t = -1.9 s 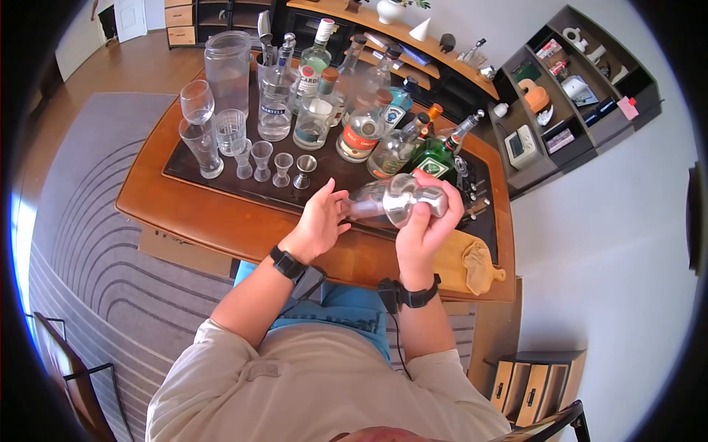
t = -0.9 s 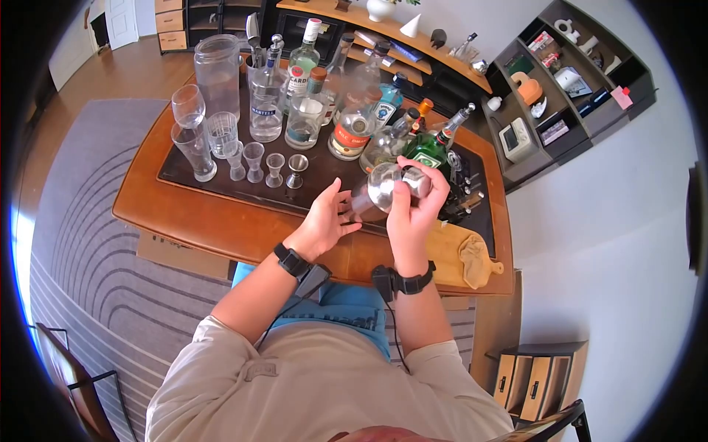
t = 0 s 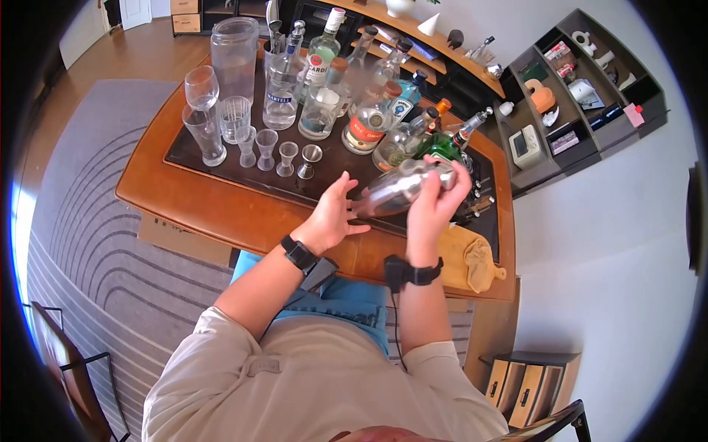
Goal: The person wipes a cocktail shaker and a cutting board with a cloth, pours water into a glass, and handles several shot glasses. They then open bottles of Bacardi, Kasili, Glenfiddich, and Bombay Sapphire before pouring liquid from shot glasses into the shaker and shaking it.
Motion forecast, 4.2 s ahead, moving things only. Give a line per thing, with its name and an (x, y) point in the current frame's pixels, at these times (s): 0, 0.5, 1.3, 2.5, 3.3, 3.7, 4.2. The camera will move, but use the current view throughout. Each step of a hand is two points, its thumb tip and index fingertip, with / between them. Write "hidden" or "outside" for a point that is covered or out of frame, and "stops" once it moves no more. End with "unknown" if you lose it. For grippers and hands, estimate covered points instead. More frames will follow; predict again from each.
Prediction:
steel cocktail shaker: (396, 189) (400, 192) (397, 200) (404, 199) (395, 200) (403, 194) (413, 188)
small steel shaker cap: (444, 176) (458, 184) (444, 202) (453, 198) (456, 200) (458, 187) (470, 177)
left hand: (346, 172)/(357, 184) (337, 167)/(351, 179) (351, 179)/(361, 184) (355, 170)/(370, 179) (337, 165)/(354, 177) (355, 166)/(366, 179) (366, 162)/(370, 173)
right hand: (428, 177)/(450, 166) (449, 182)/(464, 172) (429, 206)/(453, 185) (449, 192)/(467, 175) (452, 193)/(465, 179) (456, 183)/(471, 168) (465, 177)/(477, 164)

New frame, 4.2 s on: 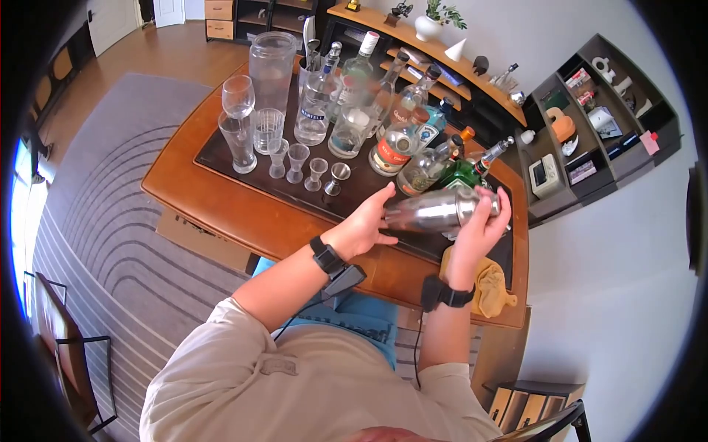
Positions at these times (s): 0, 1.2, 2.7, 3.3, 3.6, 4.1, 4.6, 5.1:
steel cocktail shaker: (435, 211) (426, 220) (424, 197) (414, 201) (422, 202) (414, 209) (422, 196) (437, 214)
small steel shaker cap: (489, 204) (482, 220) (471, 183) (462, 206) (475, 205) (460, 211) (469, 193) (483, 208)
left hand: (392, 183)/(395, 195) (377, 189)/(384, 196) (360, 167)/(378, 183) (348, 157)/(373, 171) (346, 158)/(373, 172) (351, 161)/(373, 179) (367, 161)/(381, 177) (379, 173)/(388, 190)
right hand: (484, 204)/(496, 192) (473, 216)/(485, 205) (462, 182)/(474, 170) (459, 204)/(470, 185) (470, 204)/(478, 188) (456, 208)/(470, 188) (462, 196)/(476, 179) (469, 204)/(487, 190)

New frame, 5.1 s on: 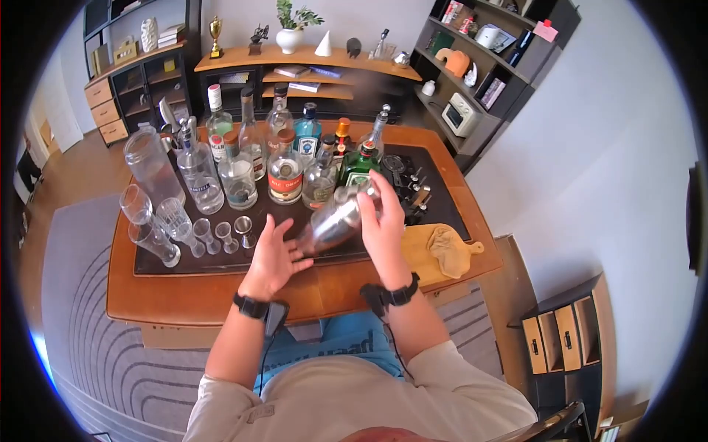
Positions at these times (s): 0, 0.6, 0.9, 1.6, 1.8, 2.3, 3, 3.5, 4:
steel cocktail shaker: (334, 221) (317, 208) (317, 217) (312, 216) (329, 225) (308, 213) (324, 225) (343, 213) (329, 220)
small steel shaker cap: (370, 193) (351, 187) (342, 196) (341, 197) (362, 199) (332, 192) (360, 197) (393, 183) (367, 196)
left hand: (265, 214)/(289, 220) (257, 206)/(278, 213) (266, 211)/(285, 220) (265, 211)/(280, 219) (272, 214)/(288, 222) (260, 211)/(278, 217) (275, 218)/(293, 224) (281, 208)/(305, 210) (278, 206)/(300, 212)
right hand: (353, 198)/(365, 175) (338, 197)/(352, 172) (332, 203)/(343, 178) (329, 206)/(341, 182) (343, 205)/(357, 181) (322, 203)/(335, 174) (332, 220)/(360, 183) (343, 214)/(397, 165) (335, 221)/(381, 179)

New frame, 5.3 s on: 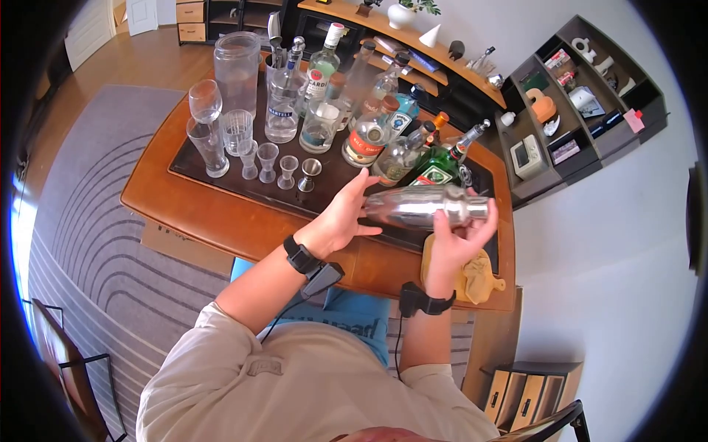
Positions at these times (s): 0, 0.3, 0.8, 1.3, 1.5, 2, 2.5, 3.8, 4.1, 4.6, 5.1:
steel cocktail shaker: (418, 207) (409, 200) (425, 206) (401, 201) (425, 206) (399, 204) (410, 202) (389, 182) stops
small steel shaker cap: (477, 208) (459, 192) (485, 208) (452, 191) (485, 212) (444, 198) (461, 203) (402, 167) (408, 160) (478, 228) (445, 246)
left hand: (364, 168)/(375, 182) (360, 168)/(369, 185) (370, 168)/(381, 181) (362, 172)/(371, 186) (363, 169)/(377, 180) (360, 173)/(364, 189) (365, 169)/(372, 181) (378, 208)/(374, 159) (400, 203)/(386, 155) stops
right hand: (431, 210)/(486, 196) (417, 202)/(471, 182) (435, 208)/(495, 195) (418, 204)/(467, 185) (432, 210)/(489, 197) (401, 209)/(453, 188) (414, 207)/(470, 191) (379, 186)/(409, 155) (402, 168)/(415, 152) (472, 228)/(483, 221) (440, 250)/(452, 240)

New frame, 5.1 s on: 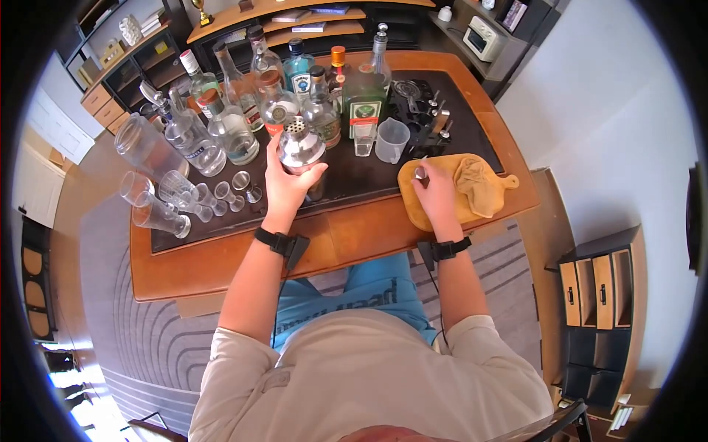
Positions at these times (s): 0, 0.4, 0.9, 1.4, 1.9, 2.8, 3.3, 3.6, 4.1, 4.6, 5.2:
steel cocktail shaker: (301, 152) (305, 157) (281, 151) (168, 205) (118, 256) (110, 257) (110, 254) (109, 253) (107, 253) stops
left hand: (323, 167)/(282, 132) (326, 185)/(283, 150) (313, 189)/(243, 139) (205, 233)/(155, 194) (136, 278)/(93, 249) (119, 285)/(96, 233) (115, 287)/(97, 231) (114, 286)/(98, 229) (113, 282)/(96, 228) (112, 289)/(95, 232) (111, 291)/(95, 233)
right hand: (414, 182)/(422, 164) (400, 200)/(410, 180) (376, 205)/(381, 185) (373, 210)/(373, 193) (371, 211)/(368, 196) (368, 213)/(367, 210) unknown

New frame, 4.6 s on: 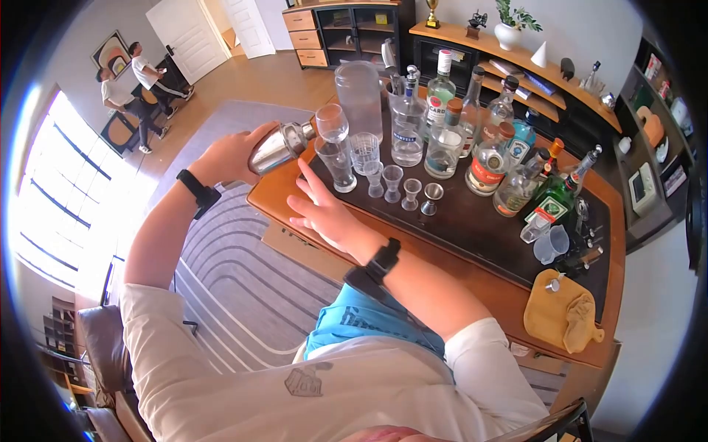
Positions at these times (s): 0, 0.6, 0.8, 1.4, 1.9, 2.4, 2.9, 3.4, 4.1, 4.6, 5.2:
steel cocktail shaker: (273, 150) (270, 150) (268, 151) (269, 146) (269, 141) (266, 138) (265, 134) (263, 134) (260, 131) (257, 128) (255, 126)
left hand: (253, 180)/(277, 124) (250, 180)/(276, 125) (250, 180)/(277, 125) (249, 175)/(280, 122) (248, 171)/(282, 117) (243, 166)/(281, 111) (242, 163)/(278, 108) (239, 161)/(276, 107) (236, 159)/(273, 104) (231, 156)/(271, 101) (227, 154)/(268, 98)
right hand: (291, 198)/(303, 165) (264, 186)/(280, 151) (266, 186)/(281, 150) (268, 180)/(286, 143) (269, 176)/(289, 140) (265, 172)/(286, 135) (261, 170)/(283, 133) (260, 168)/(284, 130) (256, 166)/(280, 127) (253, 163)/(277, 124) (249, 163)/(276, 124)

